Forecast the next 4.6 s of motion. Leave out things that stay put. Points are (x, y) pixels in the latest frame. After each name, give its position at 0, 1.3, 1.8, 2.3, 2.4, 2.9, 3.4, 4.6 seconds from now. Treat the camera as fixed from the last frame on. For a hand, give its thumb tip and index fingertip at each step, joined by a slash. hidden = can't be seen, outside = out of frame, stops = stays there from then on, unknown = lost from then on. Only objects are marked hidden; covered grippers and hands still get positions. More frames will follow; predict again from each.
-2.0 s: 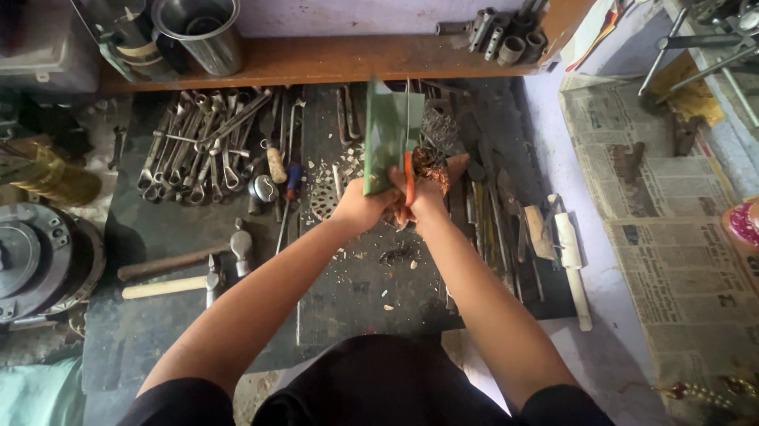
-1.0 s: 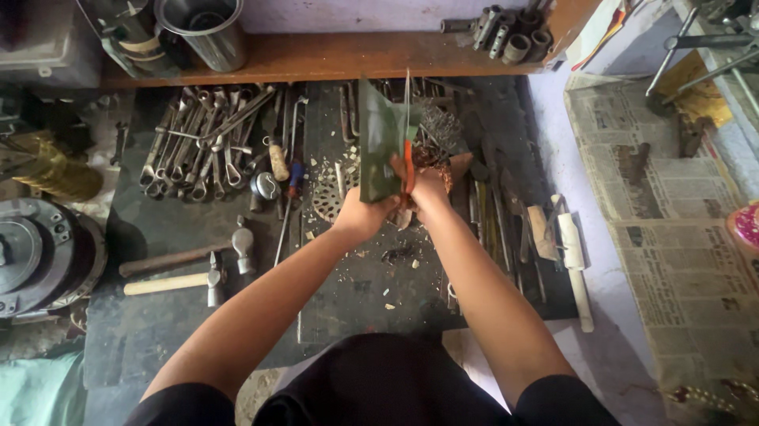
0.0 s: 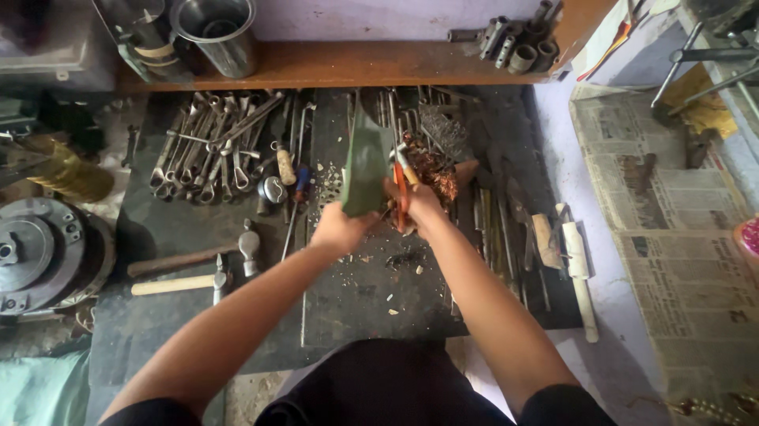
large green sheet: (365, 160) (322, 132) stops
orange-handled scissors: (397, 168) (442, 200) (403, 197) (404, 200) (402, 201) (400, 205) stops
narrow green strip: hidden (396, 164) (385, 141) (388, 167) (388, 169) (385, 174) (384, 178) (381, 190)
left hand: (375, 214)/(373, 203) (392, 161)/(396, 158) (377, 140)/(383, 136) (383, 170)/(382, 156) (381, 172)/(381, 160) (382, 177)/(381, 171) (381, 180)/(380, 175) (382, 192)/(382, 184)
right hand: (386, 183)/(394, 193) (428, 220)/(435, 223) (393, 223)/(401, 215) (394, 225)/(403, 221) (393, 227)/(402, 226) (392, 229)/(402, 233) (389, 237)/(402, 243) (385, 230)/(400, 239)

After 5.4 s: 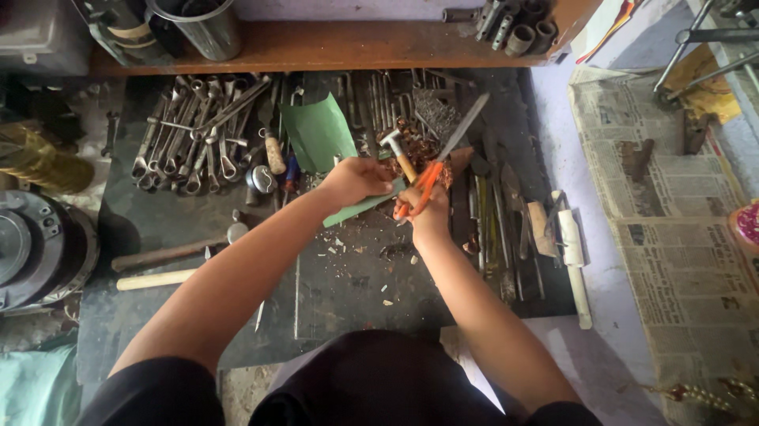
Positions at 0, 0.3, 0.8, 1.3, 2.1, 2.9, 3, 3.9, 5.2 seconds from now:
orange-handled scissors: (439, 163) (405, 182) (393, 193) stops
narrow green strip: (362, 206) (376, 164) (380, 156) stops
left hand: (389, 189)/(387, 181) (364, 166)/(366, 168) (368, 157)/(367, 155) (369, 160)/(368, 159) (369, 152)/(358, 143) (369, 161)/(373, 157) (367, 158)/(367, 158) (372, 160)/(369, 160) (373, 160)/(360, 146)
right hand: (403, 191)/(409, 190) (392, 208)/(402, 208) (386, 219)/(395, 218) (385, 219)/(393, 221) (385, 223)/(393, 229) (389, 220)/(401, 228) (388, 222)/(398, 229) stops

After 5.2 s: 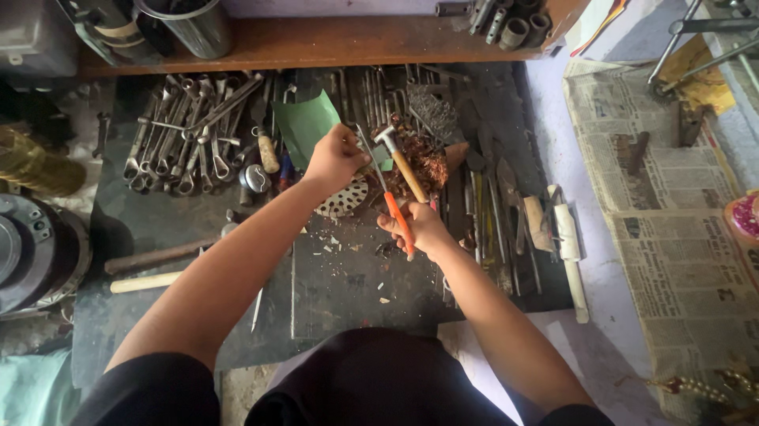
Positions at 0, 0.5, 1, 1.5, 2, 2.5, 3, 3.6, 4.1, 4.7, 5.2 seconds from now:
left hand: (367, 158)/(353, 144) (364, 156)/(366, 153) (367, 157)/(363, 159) (367, 159)/(363, 157) (359, 154)/(367, 144) (362, 159)/(361, 146) (365, 159)/(363, 147) (358, 159)/(360, 143) (368, 149)/(355, 134) (367, 167)/(362, 151) (366, 171)/(354, 148)

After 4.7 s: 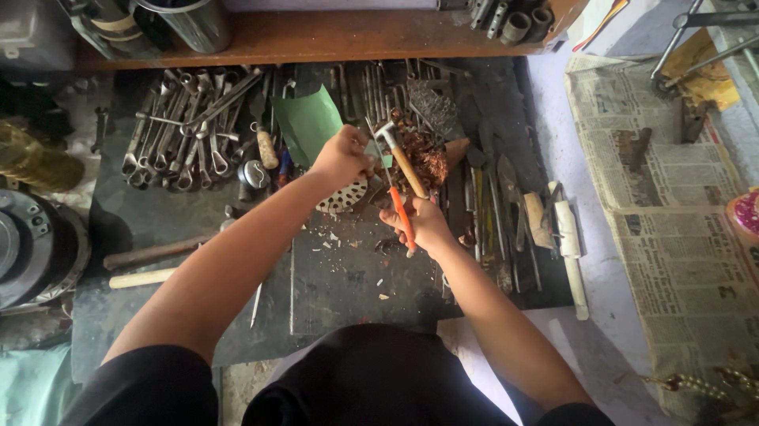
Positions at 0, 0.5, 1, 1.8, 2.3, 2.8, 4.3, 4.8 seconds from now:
orange-handled scissors: (393, 191) (387, 196) (389, 191) (390, 192) (391, 195) (410, 183) (380, 194) (380, 194)
narrow green strip: (372, 149) (367, 152) (373, 153) (374, 153) (374, 155) (370, 159) (374, 167) hidden
left hand: (368, 164)/(363, 147) (366, 168)/(355, 145) (363, 155)/(357, 147) (364, 156)/(360, 146) (365, 158)/(362, 147) (362, 159)/(362, 148) (369, 161)/(370, 167) (333, 165)/(324, 151)
right hand: (381, 214)/(391, 220) (379, 222)/(392, 225) (380, 214)/(388, 216) (381, 215)/(391, 219) (381, 219)/(395, 223) (409, 210)/(410, 208) (379, 169)/(378, 164) (387, 191)/(385, 188)

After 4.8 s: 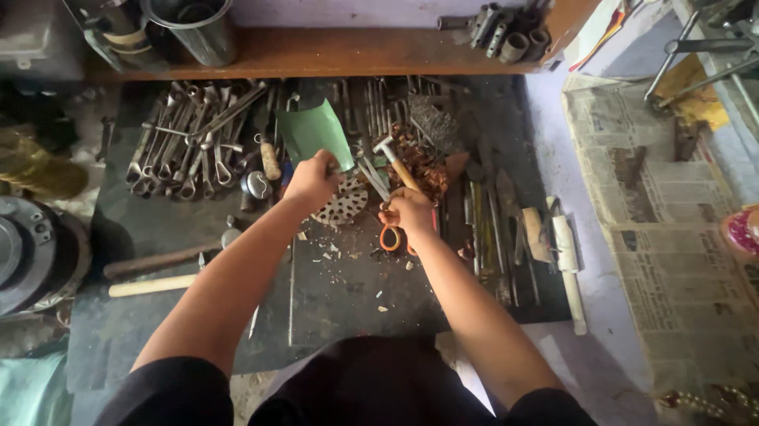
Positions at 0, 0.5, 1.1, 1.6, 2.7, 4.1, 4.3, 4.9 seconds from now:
perforated metal rotor with shaft: (342, 199) (346, 198) (349, 189) (351, 182) (359, 188) stops
left hand: (341, 178)/(334, 164) (331, 171)/(334, 162) (358, 171)/(352, 171) (358, 192)/(354, 172) (371, 218)/(366, 163) (370, 221)/(366, 164) (365, 208)/(366, 161) (368, 202)/(366, 162)
right hand: (393, 205)/(391, 202) (385, 195)/(382, 189) (362, 178)/(362, 174) (368, 178)/(368, 171) (371, 179)/(370, 169) (368, 187)/(368, 181) (368, 187)/(370, 177) (367, 197)/(367, 179)

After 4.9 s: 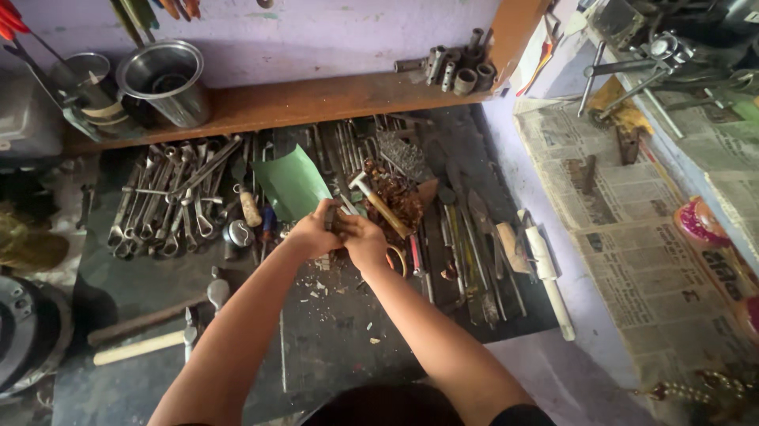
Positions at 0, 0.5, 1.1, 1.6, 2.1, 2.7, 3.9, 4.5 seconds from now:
right hand: (342, 235)/(340, 218) (344, 236)/(344, 226) (346, 238)/(343, 229) (349, 238)/(343, 231) (354, 231)/(348, 226) (345, 223)/(345, 209) (334, 222)/(334, 212) (332, 226)/(334, 211)

